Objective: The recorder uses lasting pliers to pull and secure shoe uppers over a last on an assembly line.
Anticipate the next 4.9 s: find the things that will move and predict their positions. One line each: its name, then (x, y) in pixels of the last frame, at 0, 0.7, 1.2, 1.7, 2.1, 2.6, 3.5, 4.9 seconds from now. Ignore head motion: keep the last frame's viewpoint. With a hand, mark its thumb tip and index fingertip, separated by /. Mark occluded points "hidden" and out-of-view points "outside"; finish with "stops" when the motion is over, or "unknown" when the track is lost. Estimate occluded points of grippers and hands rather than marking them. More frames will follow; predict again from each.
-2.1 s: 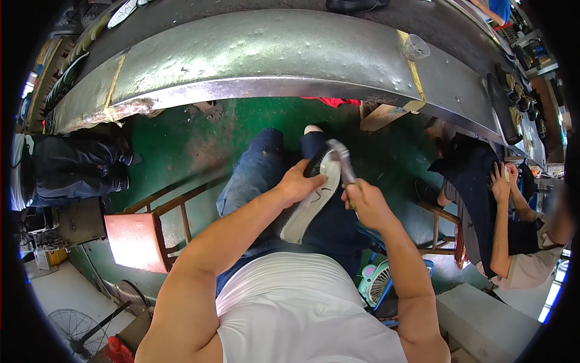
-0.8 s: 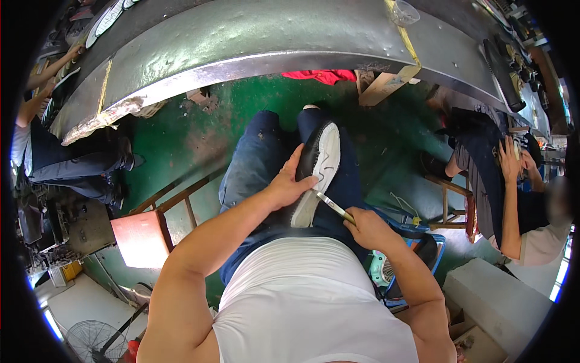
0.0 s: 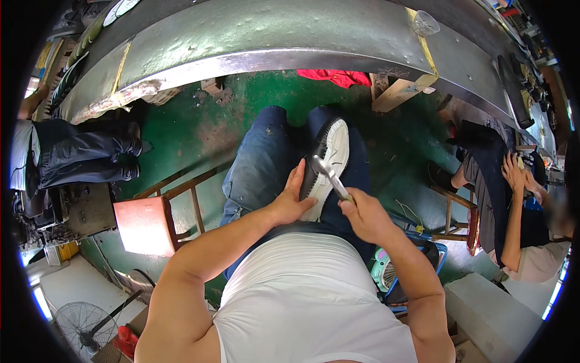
metal lasting pliers: (333, 181) (349, 195) (340, 199) (340, 199) (340, 199) (340, 199) hidden (339, 206)
black shoe on a last: (325, 170) (317, 80) (315, 70) (338, 6) outside outside stops
black shoe on a last, white insole: hidden outside outside outside outside outside outside (229, 31)
black shoe on a last, white insole: hidden outside outside outside outside outside outside (172, 32)
left hand: (316, 200)/(301, 158) (271, 84)/(320, 89) (277, 51)/(332, 60) outside/(347, 15) outside outside outside (258, 7)/outside
right hand: (343, 200)/(346, 199) (354, 218)/(362, 215) (357, 205)/(363, 189) (400, 91)/(406, 70) (399, 35)/(419, 14) (430, 72)/(446, 63) (427, 72)/(436, 66) (339, 229)/(352, 212)

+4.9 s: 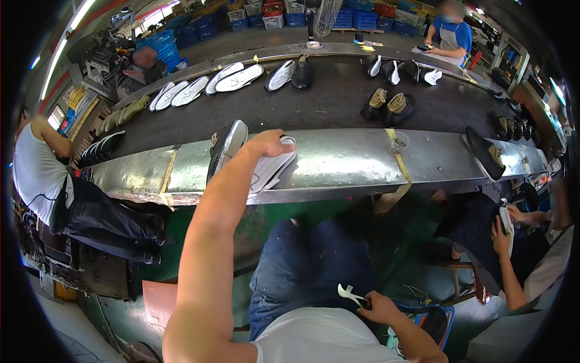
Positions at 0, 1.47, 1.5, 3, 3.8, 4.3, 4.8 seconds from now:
metal lasting pliers: (357, 299) (351, 269) (353, 269) (360, 242) (364, 274) (362, 265) (349, 283)
black shoe on a last, white insole: (272, 165) (332, 264) (334, 264) (335, 260) (341, 266) (337, 266) (342, 266)
left hand: (294, 149)/(283, 134) (326, 242)/(326, 226) (326, 241)/(326, 225) (335, 241)/(337, 225) (314, 234)/(314, 236) (321, 275)/(324, 260) (327, 288)/(320, 263)
right hand: (360, 312)/(369, 298) (354, 282)/(346, 281) (354, 281)/(345, 282) (357, 256)/(359, 255) (352, 278)/(350, 268) (349, 276)/(353, 270) (362, 286)/(358, 273)

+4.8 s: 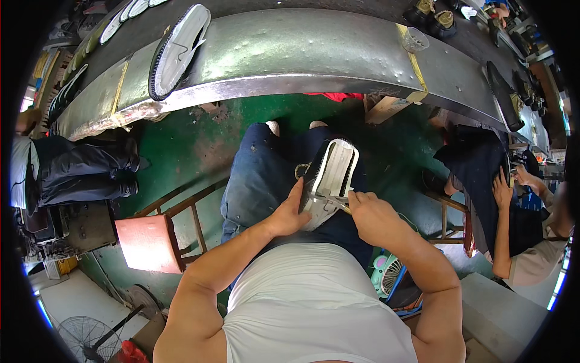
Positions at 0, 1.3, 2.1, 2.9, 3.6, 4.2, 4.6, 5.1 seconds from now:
metal lasting pliers: (333, 201) (343, 180) (331, 202) (354, 202) (326, 185) (343, 191) (327, 162) (331, 206)
black shoe on a last, white insole: (328, 183) (321, 179) (321, 181) (314, 182) stops
left hand: (309, 210)/(300, 178) (313, 190)/(316, 166) (309, 216)/(296, 179) (308, 183)/(303, 174) (295, 167)/(310, 168) (312, 167)/(311, 157) (316, 167)/(310, 160) (318, 168)/(317, 164)
right hand: (352, 214)/(348, 196) (353, 200)/(354, 194) (337, 211)/(343, 206) (356, 221)/(354, 210) (335, 203)/(339, 196) (352, 209)/(342, 210) (339, 171)/(350, 183) (347, 218)/(344, 203)

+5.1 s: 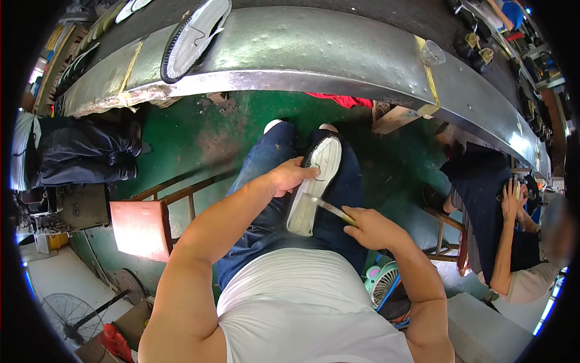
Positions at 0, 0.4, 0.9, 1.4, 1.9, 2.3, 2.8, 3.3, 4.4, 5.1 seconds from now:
metal lasting pliers: (333, 210) (322, 210) (330, 236) (347, 224) (359, 213) (337, 231) stops
black shoe on a last, white insole: (314, 183) (313, 184) (321, 186) (318, 188) (308, 181) (320, 96) (328, 93) (336, 96) outside outside
black shoe on a last, white insole: (196, 38) (196, 38) (196, 38) (196, 38) (196, 38) (196, 38) (196, 38) (196, 38) (226, 43) (313, 189)
left hand: (322, 171)/(320, 167) (318, 170)/(317, 167) (319, 198)/(307, 169) (311, 215)/(294, 180) (296, 206)/(292, 175) (290, 85)/(336, 97) (297, 82)/(343, 95) (312, 84)/(348, 96) (209, 78)/(192, 60) (343, 178)/(337, 148)
right hand: (346, 225)/(344, 209) (331, 225)/(333, 214) (341, 249)/(345, 241) (355, 244)/(356, 245) (357, 222)/(352, 231) (347, 224)/(357, 200) (334, 160)/(345, 139) (320, 162)/(376, 97) (354, 141)/(354, 135) (346, 247)/(350, 228)

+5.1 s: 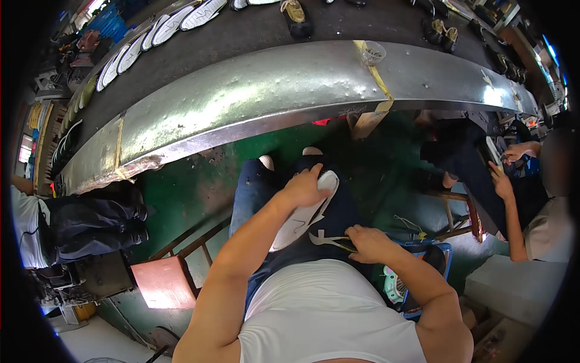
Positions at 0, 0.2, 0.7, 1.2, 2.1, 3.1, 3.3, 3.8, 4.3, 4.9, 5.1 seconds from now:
metal lasting pliers: (335, 241) (350, 232) (324, 205) (319, 197) (342, 150) (340, 197) (332, 189) (334, 193) (346, 190) (350, 190) (359, 202)
black shoe on a last, white insole: (305, 211) (308, 200) (301, 206) (298, 206) (318, 204) (320, 204) (317, 202) (314, 201) (315, 203) (307, 202) (298, 202)
left hand: (329, 193)/(318, 167) (321, 176)/(313, 148) (297, 185)/(292, 162) (299, 208)/(293, 164) (319, 207)/(309, 175) (323, 208)/(310, 173) (319, 205)/(305, 171) (315, 195)/(301, 172) (318, 165)/(315, 152) (307, 176)/(304, 149) (293, 187)/(293, 161)
right hand: (351, 252)/(349, 234) (363, 251)/(357, 242) (328, 225)/(321, 221) (326, 216)/(323, 212) (336, 177)/(340, 161) (343, 213)/(336, 216) (337, 208)/(341, 204) (333, 207)/(329, 209) (343, 206)/(340, 204) (351, 212)/(344, 206) (351, 223)/(346, 219)

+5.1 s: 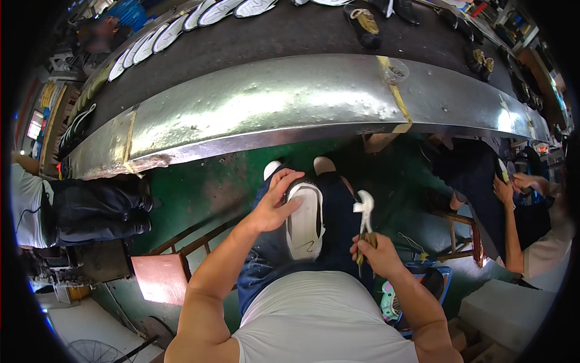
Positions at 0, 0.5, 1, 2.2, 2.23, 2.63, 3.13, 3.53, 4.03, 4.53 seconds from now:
metal lasting pliers: (365, 224) (306, 218) (300, 218) (337, 230) (340, 227) (335, 234) (320, 233) (331, 205) (326, 194) (352, 218)
black shoe on a last, white insole: (304, 219) (287, 224) (280, 226) (313, 220) (314, 220) (323, 216) (315, 211) (315, 213) (317, 213) (314, 204)
left hand: (301, 202)/(303, 175) (275, 204)/(272, 182) (270, 206)/(269, 188) (297, 238)/(296, 204) (298, 238)/(300, 203) (311, 242)/(302, 209) (290, 206)/(295, 204) (306, 214)/(302, 194) (313, 230)/(310, 207) (299, 240)/(290, 200)
right hand: (355, 242)/(350, 237) (308, 233)/(306, 236) (311, 230)/(315, 221) (328, 234)/(332, 222) (331, 234)/(334, 223) (348, 251)/(344, 231) (325, 247)/(331, 242) (337, 218)/(342, 214) (333, 205)/(340, 203) (347, 238)/(347, 231)

